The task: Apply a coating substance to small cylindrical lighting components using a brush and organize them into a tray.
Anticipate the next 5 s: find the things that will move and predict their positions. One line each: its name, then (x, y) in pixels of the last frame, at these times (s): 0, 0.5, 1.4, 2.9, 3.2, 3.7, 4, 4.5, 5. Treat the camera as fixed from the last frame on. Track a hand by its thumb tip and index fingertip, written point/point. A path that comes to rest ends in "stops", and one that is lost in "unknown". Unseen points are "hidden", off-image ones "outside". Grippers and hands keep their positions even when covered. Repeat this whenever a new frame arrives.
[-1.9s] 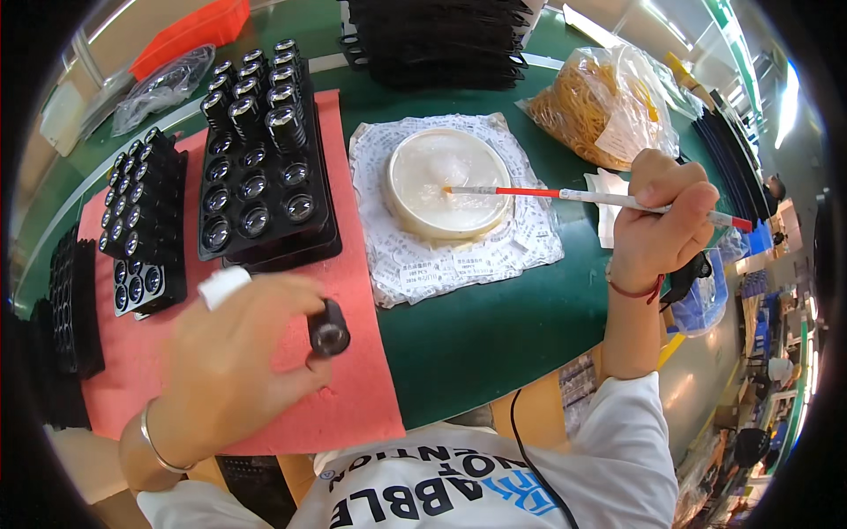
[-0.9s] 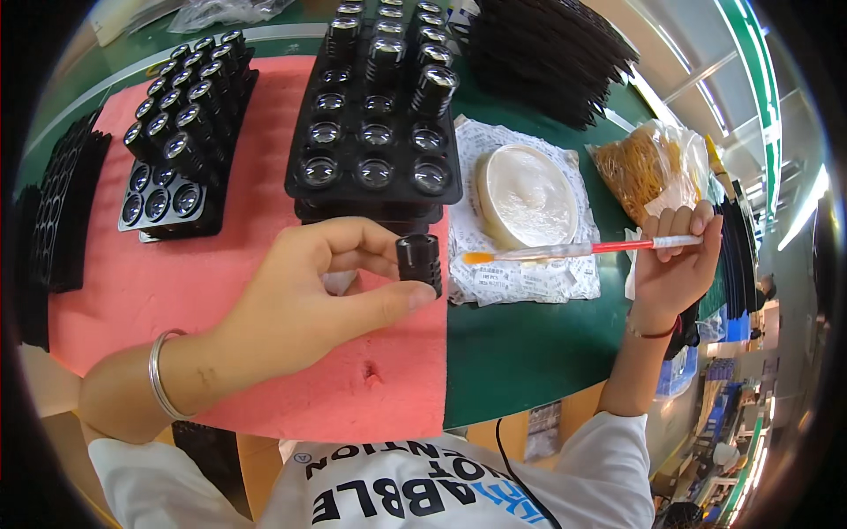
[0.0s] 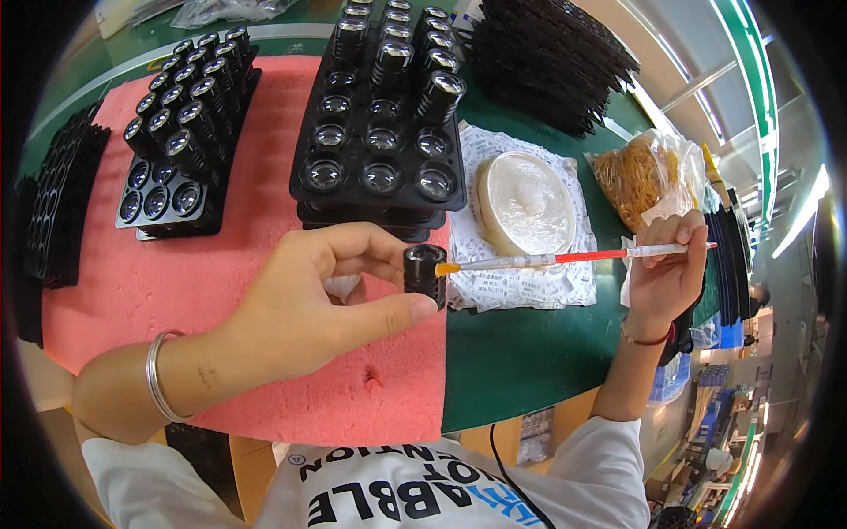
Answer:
red and white paintbrush: (582, 257) (586, 264) (607, 263) (647, 255) (660, 280) (647, 267) (624, 227) (592, 261) (568, 273)
black cylindrical lens component: (425, 275) (427, 289) (402, 348) hidden hidden (153, 159) stops
black cylindrical lens component: (392, 65) (392, 65) (392, 65) hidden (386, 60) (396, 324) (382, 317) (390, 274) (394, 277)
left hand: (425, 309)/(418, 274) (418, 319)/(425, 275) (337, 375)/(357, 290) (359, 83)/(329, 49) (369, 80)/(346, 50) (368, 327)/(378, 293) (369, 347)/(374, 296) (400, 313)/(390, 279) (403, 315)/(386, 286)
right hand: (708, 228)/(683, 240) (707, 225)/(683, 240) (717, 227)/(701, 241) (745, 305)/(709, 287) (732, 324)/(697, 298) (725, 292)/(685, 285) (734, 239)/(703, 247) (726, 249)/(697, 257) (713, 255)/(678, 258)

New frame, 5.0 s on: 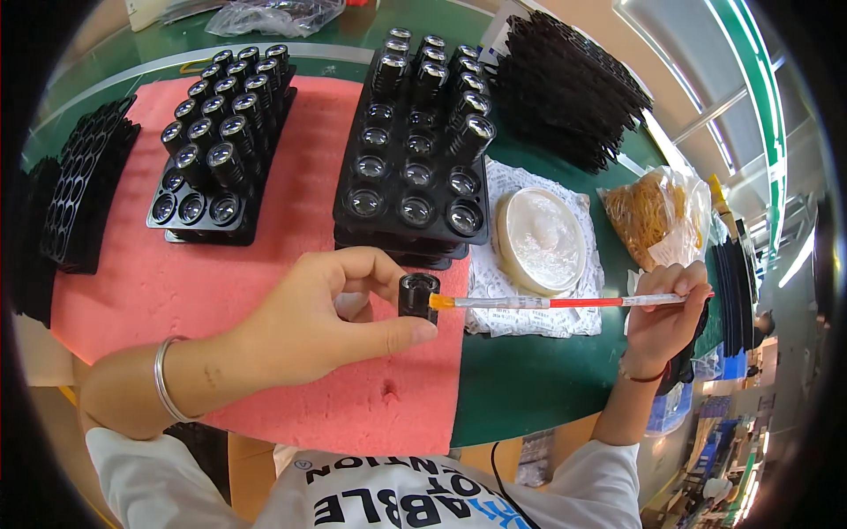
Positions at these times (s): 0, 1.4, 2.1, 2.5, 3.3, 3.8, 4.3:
red and white paintbrush: (576, 303) (594, 304) (569, 309) (574, 300) (597, 273) (607, 263) (604, 260)
black cylindrical lens component: (420, 299) (414, 296) (415, 296) (418, 298) (423, 318) (151, 102) (165, 162)
left hand: (427, 334)/(410, 307) (420, 331)/(409, 295) (427, 334)/(400, 300) (425, 333)/(416, 299) (419, 357)/(423, 310) (155, 127)/(146, 107) (165, 185)/(163, 158)
right hand: (712, 288)/(680, 291) (718, 281)/(689, 291) (711, 305)/(676, 304) (710, 292)/(678, 298) (712, 269)/(686, 280) (712, 259)/(693, 272) (707, 255)/(689, 268)

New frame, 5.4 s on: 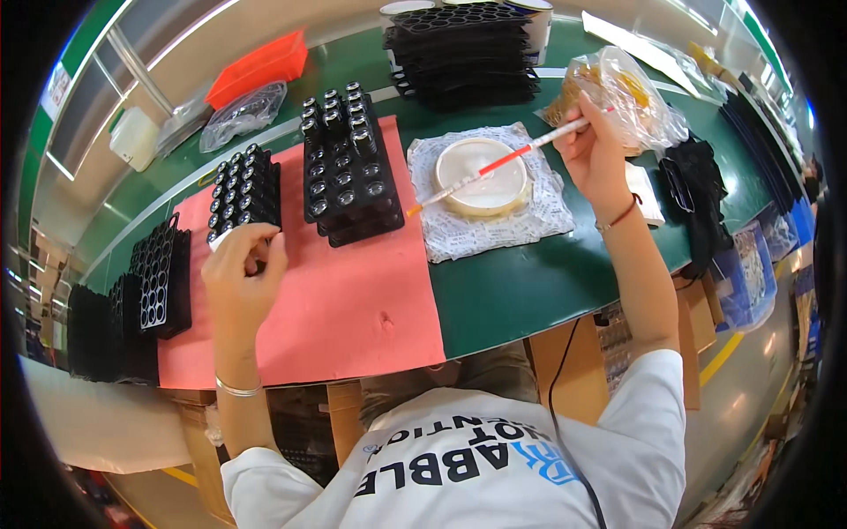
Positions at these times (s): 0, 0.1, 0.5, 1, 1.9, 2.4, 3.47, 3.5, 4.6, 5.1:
red and white paintbrush: (503, 161) (510, 150) (516, 128) (540, 113) (546, 271) (529, 279) (540, 264) (540, 264) (543, 273) (532, 266)
black cylindrical lens component: (363, 144) (363, 144) (363, 144) (363, 140) (378, 254) (381, 259) (389, 252) stops
left hand: (274, 234)/(269, 231) (300, 223)/(289, 216) (365, 153)/(333, 148) (372, 152)/(352, 145) (388, 273)/(389, 259) (395, 283)/(383, 267) (390, 269)/(400, 249) (390, 269)/(401, 248) (393, 274)/(391, 258) (388, 268)/(396, 246)
right hand: (589, 96)/(576, 112) (591, 95)/(580, 110) (600, 93)/(590, 107) (627, 96)/(619, 102) (628, 300)/(619, 293) (611, 297)/(606, 290) (613, 280)/(608, 274) (613, 279)/(607, 274) (623, 275)/(609, 277) (621, 271)/(607, 274)

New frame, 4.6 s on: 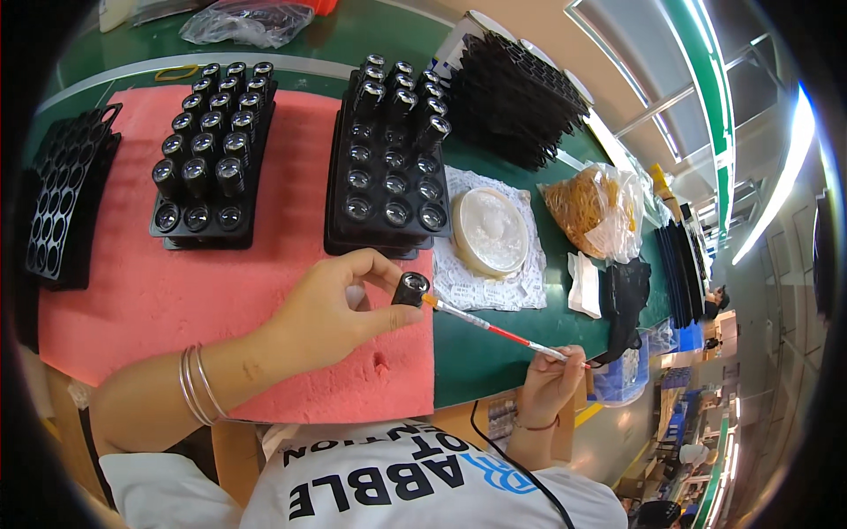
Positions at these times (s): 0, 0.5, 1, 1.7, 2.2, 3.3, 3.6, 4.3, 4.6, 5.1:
red and white paintbrush: (510, 336) (502, 327) (564, 298) (551, 292) (554, 295) (639, 234) (602, 199) (575, 283) (570, 279) (572, 270)
black cylindrical lens component: (410, 291) (409, 288) (423, 315) (216, 205) (221, 204) hidden hidden (224, 207) stops
black cylindrical lens component: (368, 99) (368, 99) (368, 99) (368, 99) (368, 99) (357, 95) (369, 96) (393, 332) (397, 328) (399, 323)
left hand: (411, 316)/(399, 291) (406, 308)/(410, 280) (417, 338)/(414, 291) (222, 226)/(204, 205) (229, 228)/(207, 208) (358, 114)/(328, 100) (369, 112)/(352, 86) (379, 351)/(388, 320) (384, 347)/(389, 315) (389, 344)/(393, 309)
right hand: (582, 358)/(568, 357) (580, 355)/(567, 353) (601, 356)/(587, 349) (591, 355)/(576, 346) (593, 362)/(577, 353) (663, 331)/(655, 305) (638, 246)/(628, 233) (651, 352)/(629, 313) (647, 335)/(622, 307) (665, 275)/(631, 284)

